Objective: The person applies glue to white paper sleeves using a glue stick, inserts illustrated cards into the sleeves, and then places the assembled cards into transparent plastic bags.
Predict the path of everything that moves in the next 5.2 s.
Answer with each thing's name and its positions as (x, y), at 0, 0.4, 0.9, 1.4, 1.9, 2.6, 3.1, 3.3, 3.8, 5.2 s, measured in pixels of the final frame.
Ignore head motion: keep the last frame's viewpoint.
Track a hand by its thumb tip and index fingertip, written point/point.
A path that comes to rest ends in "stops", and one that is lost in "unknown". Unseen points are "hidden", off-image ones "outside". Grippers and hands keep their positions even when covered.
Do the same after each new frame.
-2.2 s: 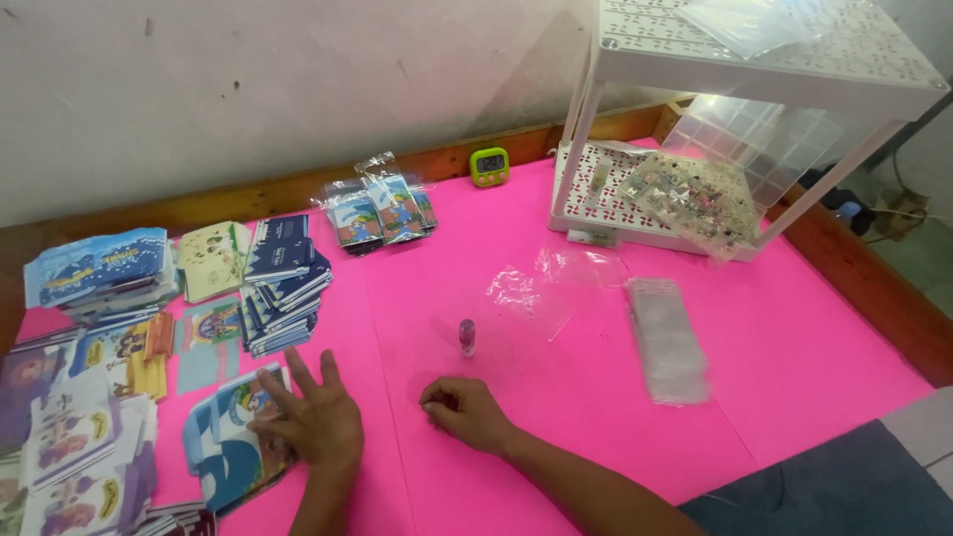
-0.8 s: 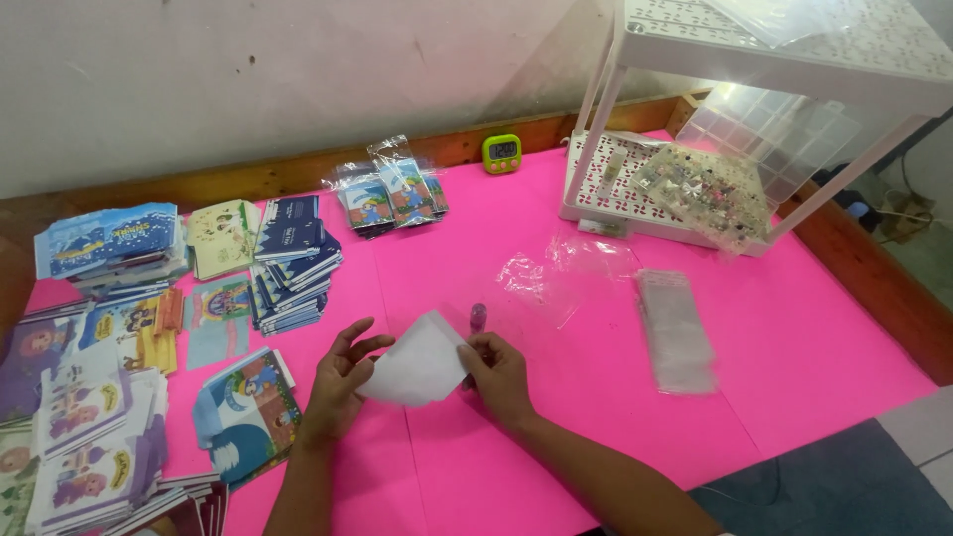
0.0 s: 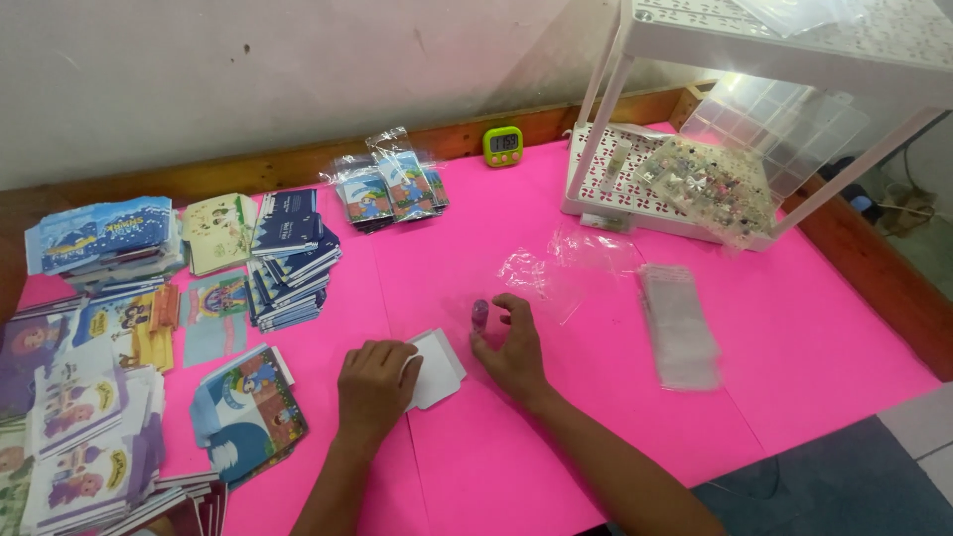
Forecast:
blue illustrated paper sleeve: (421, 372) (411, 370) (417, 373) (424, 381) (424, 380) (434, 379) (435, 381) (442, 381) (427, 377) (423, 378)
purple glue stick: (479, 319) (479, 315) (467, 325) (459, 330) (448, 338) (480, 359) (482, 392) (498, 386) (491, 322) (485, 322)
left hand: (416, 358)/(413, 351) (440, 377)/(441, 361) (449, 396)/(444, 370) (445, 401)/(463, 400) (441, 401)/(457, 392) (443, 400)/(442, 369) (447, 389)/(445, 349) (453, 370)/(448, 338) (445, 376)/(453, 356) (441, 377)/(461, 354)
right hand: (475, 335)/(497, 299) (472, 327)/(484, 307) (469, 334)/(481, 309) (462, 342)/(469, 312) (453, 345)/(444, 319) (481, 372)/(477, 356) (487, 411)/(478, 388) (513, 391)/(496, 370) (483, 338)/(481, 316) (483, 365)/(465, 361)

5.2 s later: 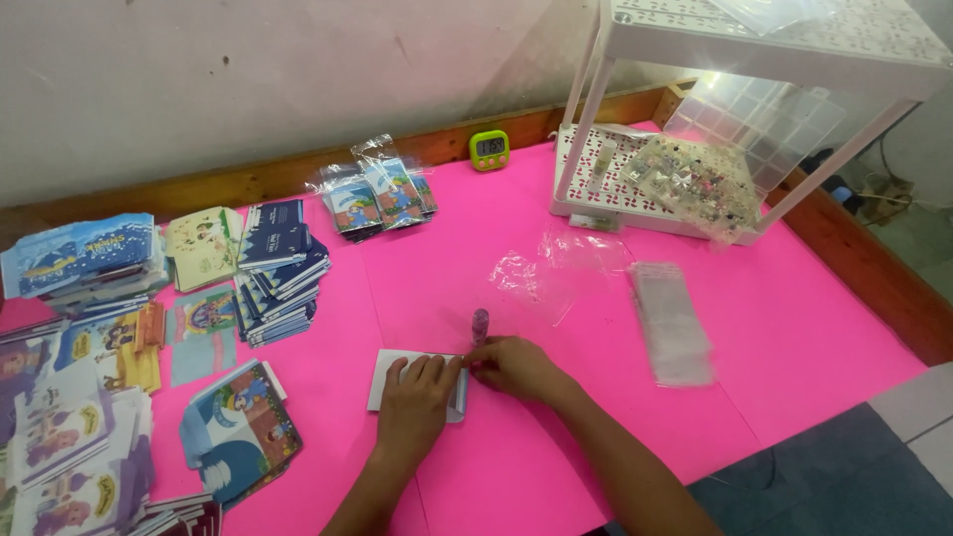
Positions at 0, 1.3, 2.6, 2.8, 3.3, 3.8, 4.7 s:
blue illustrated paper sleeve: (418, 384) (419, 383) (443, 392) (443, 390) (442, 389) (437, 390) (441, 401)
left hand: (436, 383)/(456, 359) (368, 347)/(364, 340) (453, 399)/(452, 357) (453, 397)/(448, 348) (447, 382)/(439, 341) (432, 385)/(436, 340) (437, 378)/(436, 342)
right hand: (478, 368)/(460, 365) (460, 397)/(454, 361) (456, 374)/(459, 354) (459, 394)/(454, 356) (463, 391)/(454, 350) (447, 401)/(445, 344) (460, 416)/(449, 378)

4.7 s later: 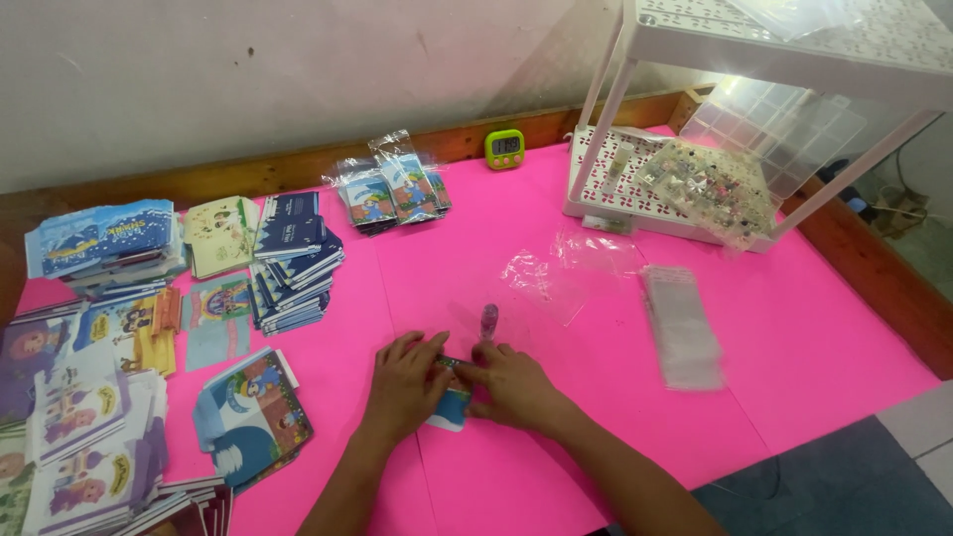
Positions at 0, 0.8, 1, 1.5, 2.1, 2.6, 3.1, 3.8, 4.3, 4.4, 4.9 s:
blue illustrated paper sleeve: (450, 395) (453, 385) (454, 372) (439, 361) (433, 358) (425, 355) (423, 355) (424, 359) (424, 363) (419, 359) (418, 349)
transparent plastic bag: (543, 286) (543, 286) (543, 286) (543, 286) (543, 286) (533, 282) (517, 285) (478, 334) (451, 383) (451, 381) (480, 344)
left hand: (446, 372)/(446, 336) (434, 374)/(404, 311) (429, 368)/(406, 316) (394, 341)/(408, 320) (420, 360)/(403, 306) (414, 359)/(422, 335) (409, 358)/(422, 339) (410, 352)/(427, 341) (419, 350)/(425, 353) (412, 343)/(417, 348) (378, 331)/(422, 335)
right hand: (467, 411)/(458, 372) (455, 375)/(452, 363) (455, 362)/(454, 354) (467, 373)/(448, 372) (485, 355)/(461, 347) (537, 306)/(540, 302) (528, 307)/(542, 292) (505, 332)/(501, 324) (458, 362)/(459, 338) (456, 370)/(466, 328) (462, 362)/(473, 354)

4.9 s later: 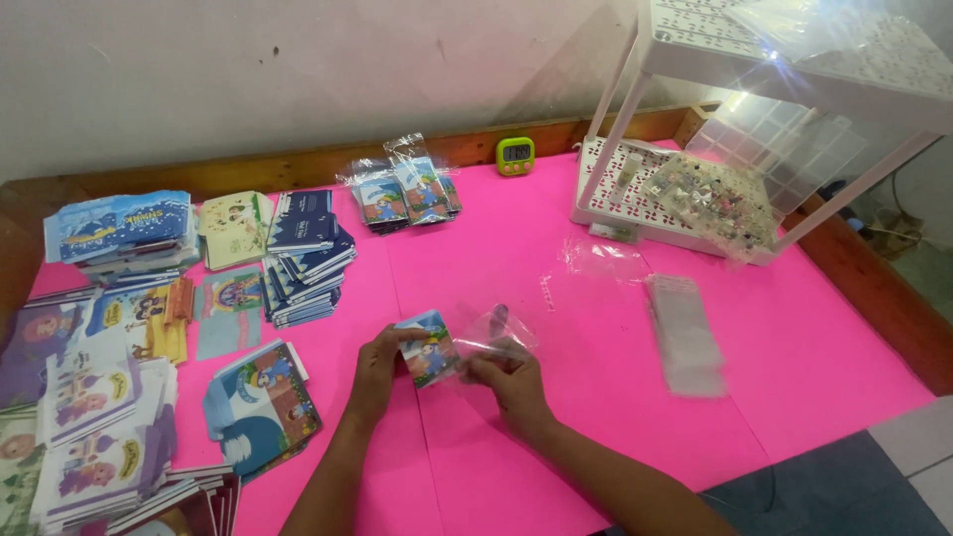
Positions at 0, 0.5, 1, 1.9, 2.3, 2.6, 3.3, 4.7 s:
blue illustrated paper sleeve: (427, 348) (441, 357) (426, 367) (420, 336) (430, 342) (429, 353) (432, 366) (436, 391)
transparent plastic bag: (488, 345) (499, 357) (477, 390) (474, 419) (477, 418) (483, 407) (495, 404) (500, 414)
left hand: (390, 329)/(432, 335) (425, 345)/(444, 346) (421, 360)/(418, 371) (415, 350)/(389, 303) (424, 354)/(404, 315) (426, 369)/(411, 320) (411, 347)/(414, 345) (439, 378)/(444, 370)
right hand: (470, 363)/(480, 356) (491, 352)/(500, 364) (491, 372)/(457, 360) (452, 389)/(454, 383) (450, 392)/(450, 376) (454, 386)/(452, 372) (466, 375)/(463, 373) (470, 393)/(462, 383)

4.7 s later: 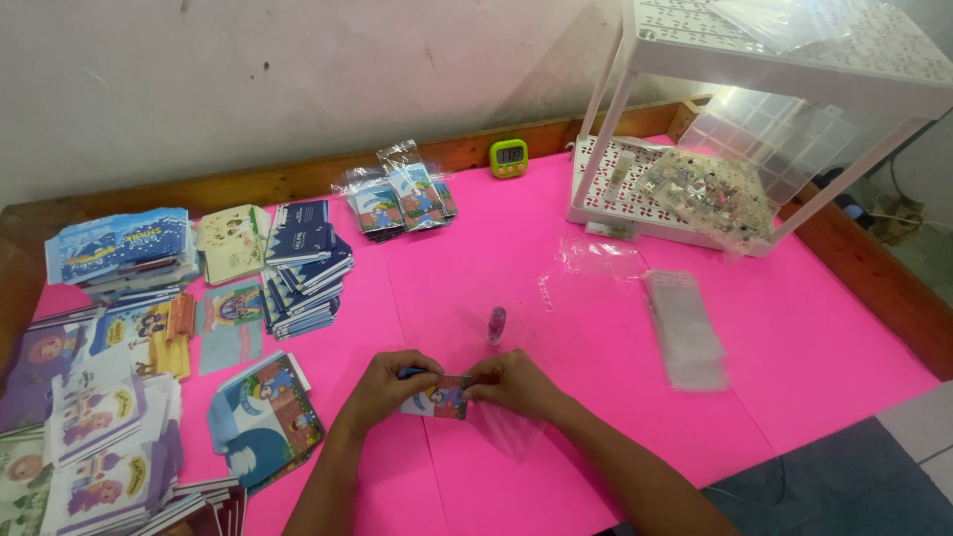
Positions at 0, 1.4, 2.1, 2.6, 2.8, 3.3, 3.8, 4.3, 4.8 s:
blue illustrated paper sleeve: (435, 396) (441, 365) (448, 383) (448, 386) (452, 391) (454, 384) (453, 381) (455, 392) (460, 405)
transparent plastic bag: (499, 417) (469, 412) (462, 419) (462, 423) (464, 422) (460, 402) (456, 388) (454, 386) (457, 396)
left hand: (437, 383)/(442, 375) (422, 354)/(422, 329) (432, 365)/(436, 347) (429, 363)/(437, 349) (427, 361)/(436, 349) (434, 363)/(431, 347) (430, 355)/(434, 347) (438, 365)/(442, 358) (447, 374)/(451, 367)
right hand: (469, 397)/(461, 387) (456, 379)/(459, 368) (449, 395)/(448, 377) (449, 398)/(453, 340) (451, 393)/(455, 342) (452, 404)/(454, 350) (451, 396)/(444, 358) (450, 400)/(445, 358) (452, 405)/(445, 355)

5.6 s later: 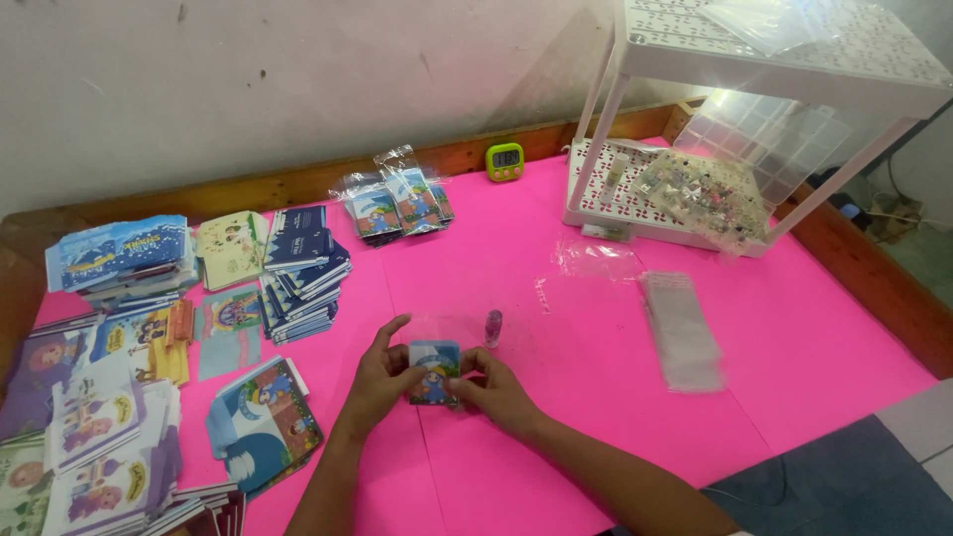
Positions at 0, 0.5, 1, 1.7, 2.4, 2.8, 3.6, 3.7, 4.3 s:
blue illustrated paper sleeve: (433, 372) (402, 300) (399, 290) (405, 278) stops
purple glue stick: (493, 328) (493, 328) (493, 328) (493, 328) (493, 328) (493, 328) (502, 318) (500, 320) (456, 354)
transparent plastic bag: (433, 362) (403, 293) (396, 283) (404, 272) stops
blue illustrated paper sleeve: (267, 426) (267, 426) (267, 426) (266, 424) (442, 325) (450, 380) (476, 393) (474, 393) (462, 397)
left hand: (426, 374)/(411, 316) (380, 296)/(380, 270) (416, 319)/(412, 297) (358, 366)/(337, 331) (403, 347)/(396, 327) (416, 353)/(416, 330) (450, 371)/(444, 327) (436, 380)/(429, 324) (429, 374)/(418, 312)
right hand: (447, 384)/(455, 376) (446, 394)/(440, 363) (443, 401)/(435, 385) (442, 401)/(434, 387) (470, 372)/(472, 378) (484, 331)/(501, 297) (505, 324)/(516, 290) (498, 327)/(510, 296) (453, 357)/(450, 336)

